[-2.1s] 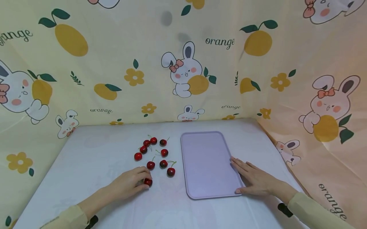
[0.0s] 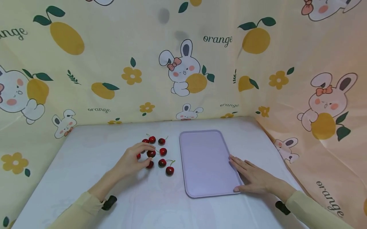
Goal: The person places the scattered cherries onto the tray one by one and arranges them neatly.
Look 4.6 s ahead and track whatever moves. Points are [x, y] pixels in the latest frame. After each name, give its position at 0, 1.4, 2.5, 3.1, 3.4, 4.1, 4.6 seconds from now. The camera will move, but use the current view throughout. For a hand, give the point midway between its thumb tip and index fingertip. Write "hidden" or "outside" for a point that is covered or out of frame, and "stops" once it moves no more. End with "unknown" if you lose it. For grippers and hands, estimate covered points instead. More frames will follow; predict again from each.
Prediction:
red cherry: [151, 153] [171, 135] [185, 137] [187, 140] stops
left hand: [157, 155] [175, 137] [190, 139] [191, 142] [192, 141] [189, 136] [177, 135]

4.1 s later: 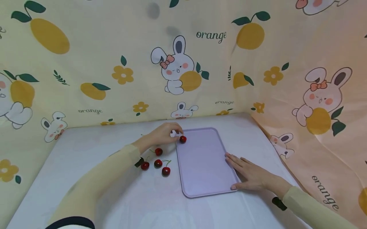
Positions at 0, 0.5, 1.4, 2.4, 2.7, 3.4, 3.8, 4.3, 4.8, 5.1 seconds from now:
red cherry: hidden [131, 158] [131, 158] [131, 159] [131, 160] [132, 158] [135, 151] [151, 140] [170, 134] [179, 133]
left hand: [184, 135] [172, 135] [141, 150] [135, 159] [136, 160] [136, 159] [140, 151] [155, 141] [175, 136] [183, 135]

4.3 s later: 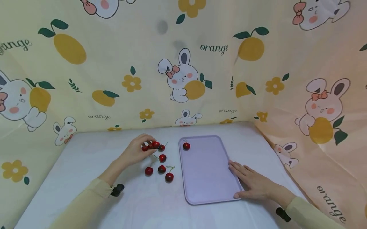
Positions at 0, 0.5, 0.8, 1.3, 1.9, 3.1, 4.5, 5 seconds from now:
red cherry: [155, 145] [174, 140] [183, 139] [192, 140] [196, 142] stops
left hand: [160, 146] [178, 142] [187, 140] [196, 142] [201, 143] [200, 146] [170, 149] [153, 167]

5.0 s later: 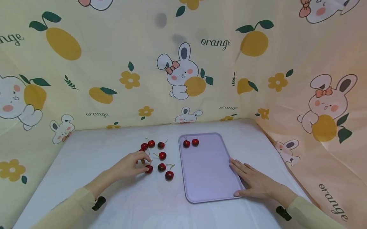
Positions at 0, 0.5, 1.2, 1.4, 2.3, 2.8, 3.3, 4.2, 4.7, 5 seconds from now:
red cherry: [149, 169] [148, 169] [149, 169] [149, 167] [162, 155] [179, 149] [194, 144] [204, 138] [205, 141] [205, 142]
left hand: [153, 166] [152, 170] [153, 170] [153, 168] [167, 157] [183, 150] [198, 145] [208, 139] [209, 142] [208, 143]

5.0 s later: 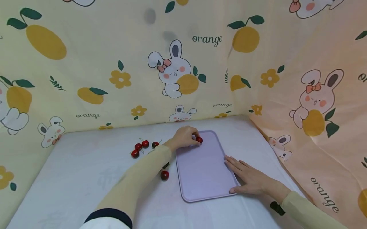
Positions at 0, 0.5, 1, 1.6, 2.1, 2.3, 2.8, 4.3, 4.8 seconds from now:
red cherry: [165, 175] [165, 175] [165, 175] [165, 175] [165, 175] [165, 175] [164, 175] [167, 166] [173, 159]
left hand: [203, 141] [202, 141] [203, 136] [195, 141] [174, 162] [170, 169] [168, 176] [172, 168] [178, 160]

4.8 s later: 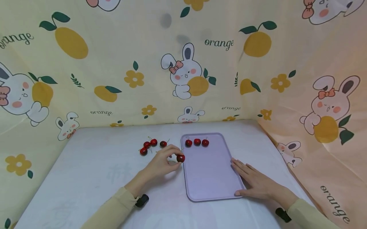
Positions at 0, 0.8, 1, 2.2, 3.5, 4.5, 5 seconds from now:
red cherry: [181, 158] [189, 155] [190, 157] stops
left hand: [185, 160] [193, 156] [195, 159] [195, 161] [172, 151] [167, 167] [170, 168]

